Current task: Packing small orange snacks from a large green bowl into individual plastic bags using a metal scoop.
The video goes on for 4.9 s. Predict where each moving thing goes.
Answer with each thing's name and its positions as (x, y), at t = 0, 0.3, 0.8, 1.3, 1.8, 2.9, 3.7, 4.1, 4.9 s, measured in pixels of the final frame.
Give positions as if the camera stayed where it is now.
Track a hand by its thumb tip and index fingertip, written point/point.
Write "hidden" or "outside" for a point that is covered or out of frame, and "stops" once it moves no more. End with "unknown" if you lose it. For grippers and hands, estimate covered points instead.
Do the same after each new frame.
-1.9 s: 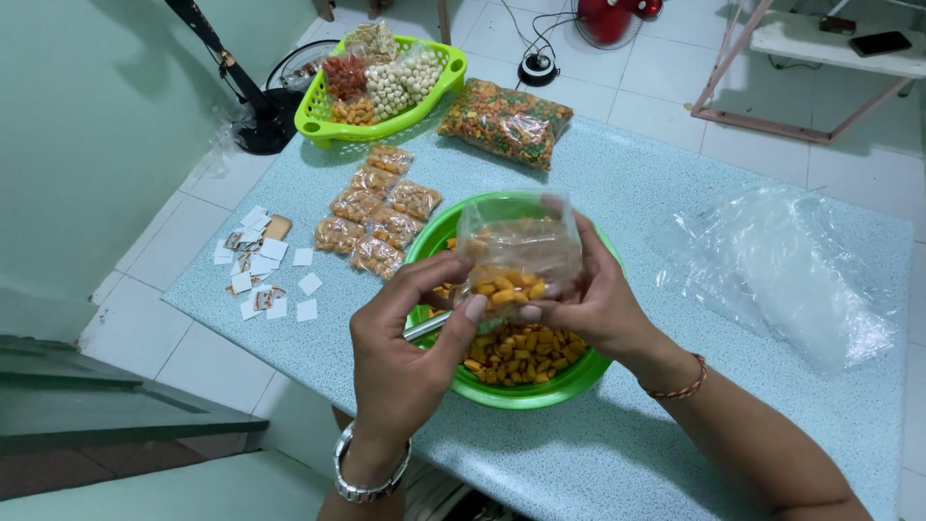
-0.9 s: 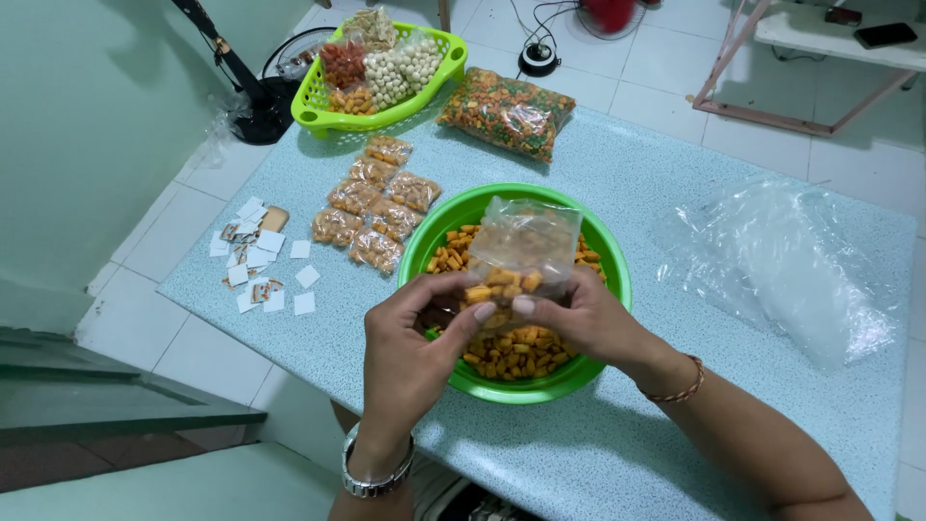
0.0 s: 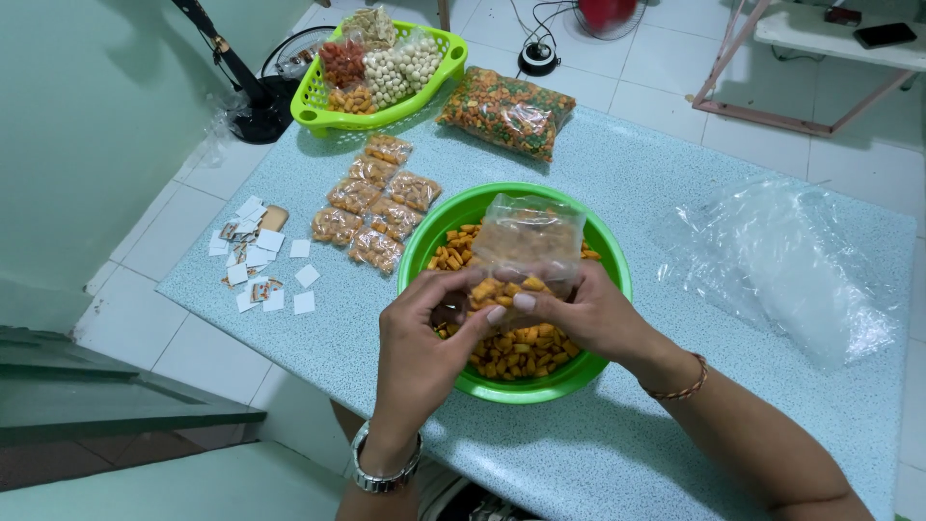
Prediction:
clear plastic bag of orange snacks: (521, 266) (522, 272) (584, 225) (579, 299) (561, 326) (548, 240) (511, 271) (509, 277) (506, 293)
metal scoop: hidden hidden (486, 291) (433, 286) (433, 265) (485, 276) stops
left hand: (501, 312)/(481, 269) (485, 310)/(469, 278) (454, 326)/(438, 304) (385, 307)/(379, 281) (367, 280)/(365, 238) (439, 291)/(428, 274) (489, 317)/(478, 289) (500, 312)/(477, 269) (501, 311)/(494, 299)
right hand: (511, 305)/(490, 278) (512, 309)/(497, 266) (585, 272)/(566, 218) (601, 321)/(565, 320) (581, 344)/(549, 343) (548, 262)/(526, 235) (506, 321)/(493, 259) (496, 320)/(482, 286) (498, 317)/(488, 300)

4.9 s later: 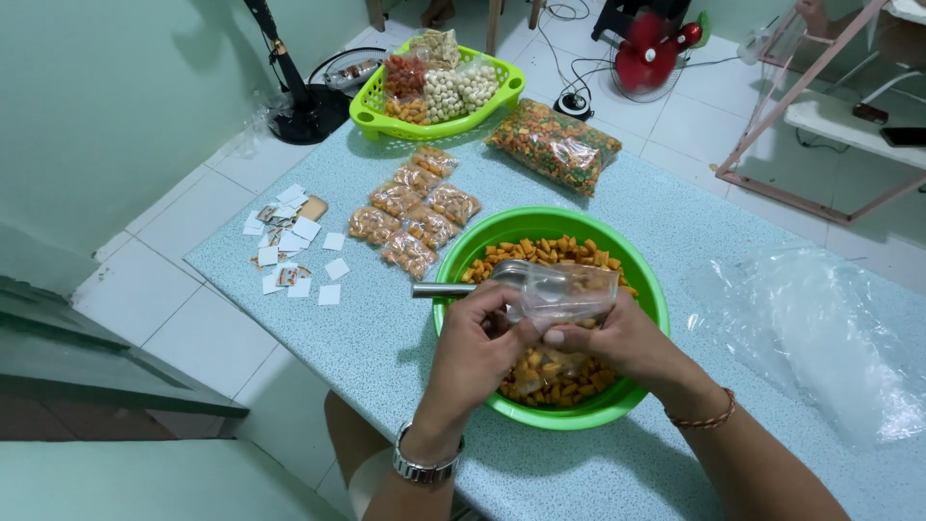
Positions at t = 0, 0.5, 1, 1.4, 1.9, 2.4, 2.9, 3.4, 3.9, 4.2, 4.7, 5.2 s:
clear plastic bag of orange snacks: (557, 307) (566, 313) (567, 322) (571, 320) (559, 306) (559, 317) (542, 324) (538, 329) (549, 328) (550, 319) (555, 288) (555, 282)
left hand: (555, 322)/(547, 310) (573, 334)/(555, 282) (482, 201)/(458, 138) (570, 263)/(556, 253) (602, 316)/(573, 274) (462, 212)/(446, 170) (442, 206)/(414, 166) (486, 189)/(493, 171) (533, 227)/(536, 208) (525, 277)/(506, 228) (545, 319)/(526, 270) (538, 320)/(520, 267)
right hand: (542, 332)/(531, 314) (565, 332)/(549, 325) (544, 349)/(533, 330) (544, 345)/(538, 335) (548, 351)/(542, 342) (553, 348)/(548, 352) (549, 353)/(545, 340) (546, 368)/(539, 357) (546, 367)/(537, 350) (556, 345)/(541, 339) (562, 324)/(540, 286) (559, 313)/(551, 283)

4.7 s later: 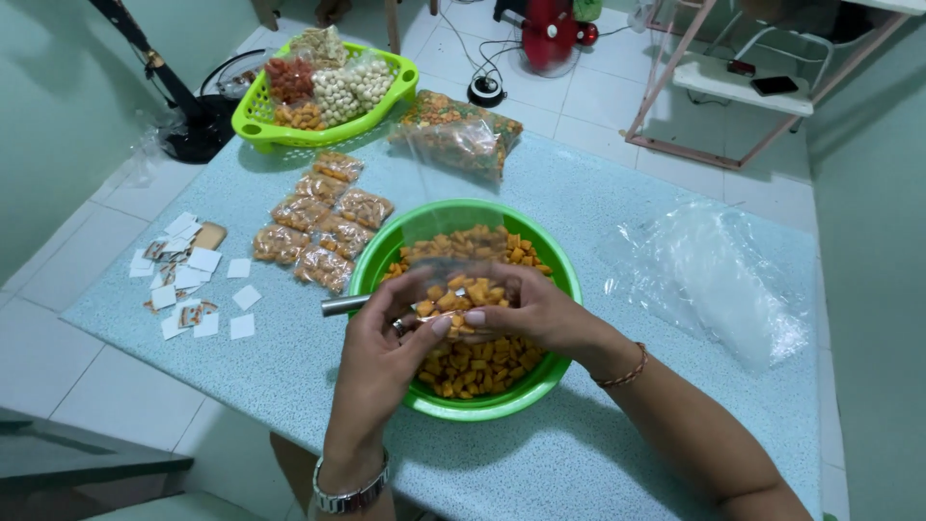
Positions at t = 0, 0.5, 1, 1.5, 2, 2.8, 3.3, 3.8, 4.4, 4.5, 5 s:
clear plastic bag of orange snacks: (457, 282) (458, 276) (455, 272) (460, 276) (462, 273) (480, 296) (479, 317) (480, 321) (473, 324) (475, 324) (470, 312)
left hand: (448, 316)/(427, 269) (443, 318)/(421, 267) (459, 303)/(439, 259) (459, 307)/(439, 264) (477, 313)/(452, 263) (467, 298)/(463, 257) (452, 299)/(474, 286) (450, 306)/(454, 257) (429, 300)/(462, 296) (421, 302)/(457, 293) (468, 303)/(459, 263)
right hand: (467, 317)/(445, 281) (468, 305)/(458, 275) (458, 304)/(447, 275) (470, 315)/(459, 263) (476, 306)/(463, 262) (485, 296)/(466, 271) (494, 282)/(479, 271) (504, 276)/(486, 272) (507, 278)/(480, 273) (511, 274)/(478, 268) (485, 287)/(465, 247)

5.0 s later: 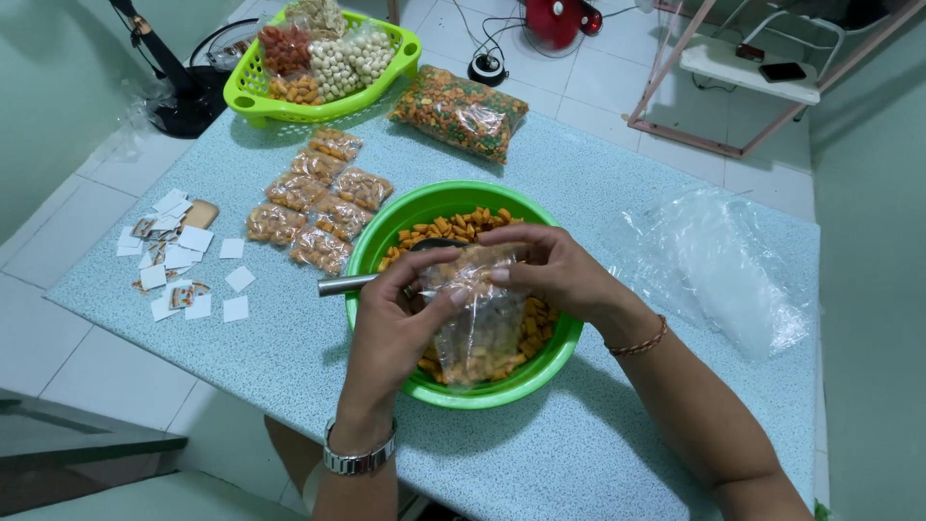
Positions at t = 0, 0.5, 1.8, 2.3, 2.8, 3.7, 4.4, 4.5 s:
clear plastic bag of orange snacks: (475, 301) (481, 298) (472, 288) (466, 283) (476, 286) (468, 288) (475, 275) (473, 270)
left hand: (473, 292)/(464, 250) (466, 282)/(465, 248) (473, 308)/(455, 236) (475, 309)/(447, 230) (462, 317)/(450, 239) (439, 282)/(437, 251) (428, 276)/(445, 241) (434, 272)/(443, 238)
right hand: (489, 275)/(469, 232) (491, 281)/(470, 244) (490, 301)/(466, 237) (484, 305)/(467, 234) (493, 307)/(464, 241) (484, 273)/(466, 283) (495, 268)/(477, 221) (496, 272)/(477, 234)

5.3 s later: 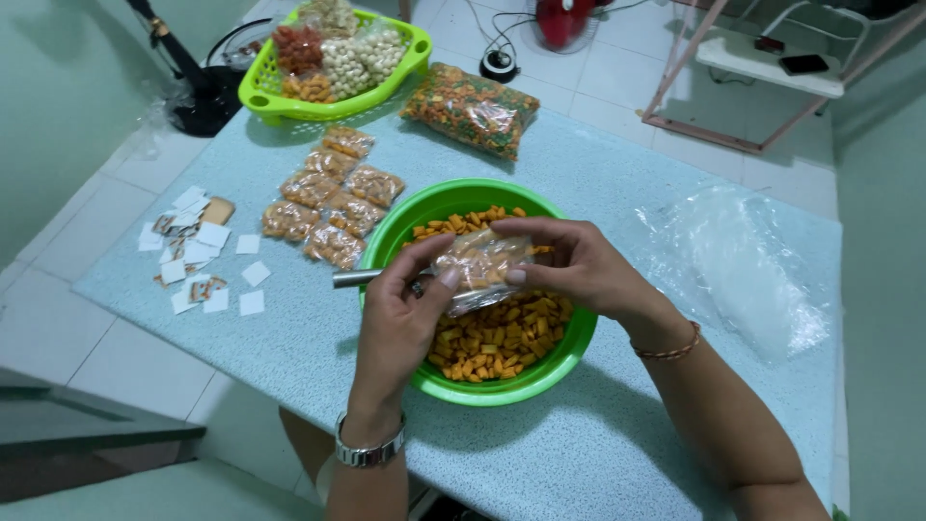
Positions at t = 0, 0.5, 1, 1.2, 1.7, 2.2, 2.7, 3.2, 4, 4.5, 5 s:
clear plastic bag of orange snacks: (483, 269) (483, 271) (481, 267) (479, 264) (475, 266) (482, 272) (486, 291) (434, 244) (389, 147) (391, 158) (391, 158)
left hand: (457, 270)/(453, 234) (441, 269)/(450, 235) (466, 297)/(460, 238) (472, 299)/(458, 235) (455, 283)/(452, 243) (470, 289)/(455, 241) (459, 286)/(452, 254) (389, 259)/(374, 202) (376, 138)/(369, 131) (300, 157)/(302, 151) (333, 336)/(334, 323)
right hand: (509, 276)/(493, 224) (512, 298)/(496, 245) (500, 306)/(484, 230) (504, 295)/(486, 217) (500, 276)/(468, 253) (518, 276)/(495, 239) (513, 297)/(487, 256) (455, 261)/(444, 231) (402, 153)/(405, 149) (411, 127)/(421, 133) (719, 232)/(715, 203)

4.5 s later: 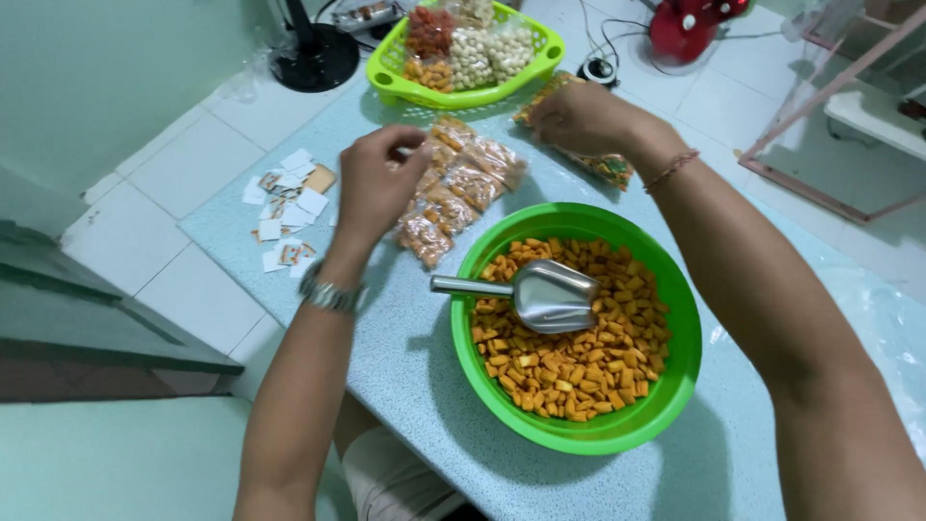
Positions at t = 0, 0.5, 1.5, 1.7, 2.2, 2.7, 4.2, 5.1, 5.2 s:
empty clear plastic bag: hidden hidden (899, 391) (897, 348) (678, 314) (661, 378) (676, 352) (678, 386) (688, 387)
left hand: (430, 152)/(432, 144) (421, 336)/(423, 323) (440, 342)/(439, 325) (418, 336)/(419, 321) (593, 432)/(580, 394) (597, 438)/(610, 414) outside/(588, 480) (648, 410)/(667, 411) (651, 393)/(679, 406)
right hand: (539, 140)/(547, 147) (860, 329)/(858, 293) outside outside (727, 383)/(727, 318) (722, 391)/(693, 340) (684, 379)/(663, 340) (662, 421)/(635, 352) (663, 455)/(632, 321)

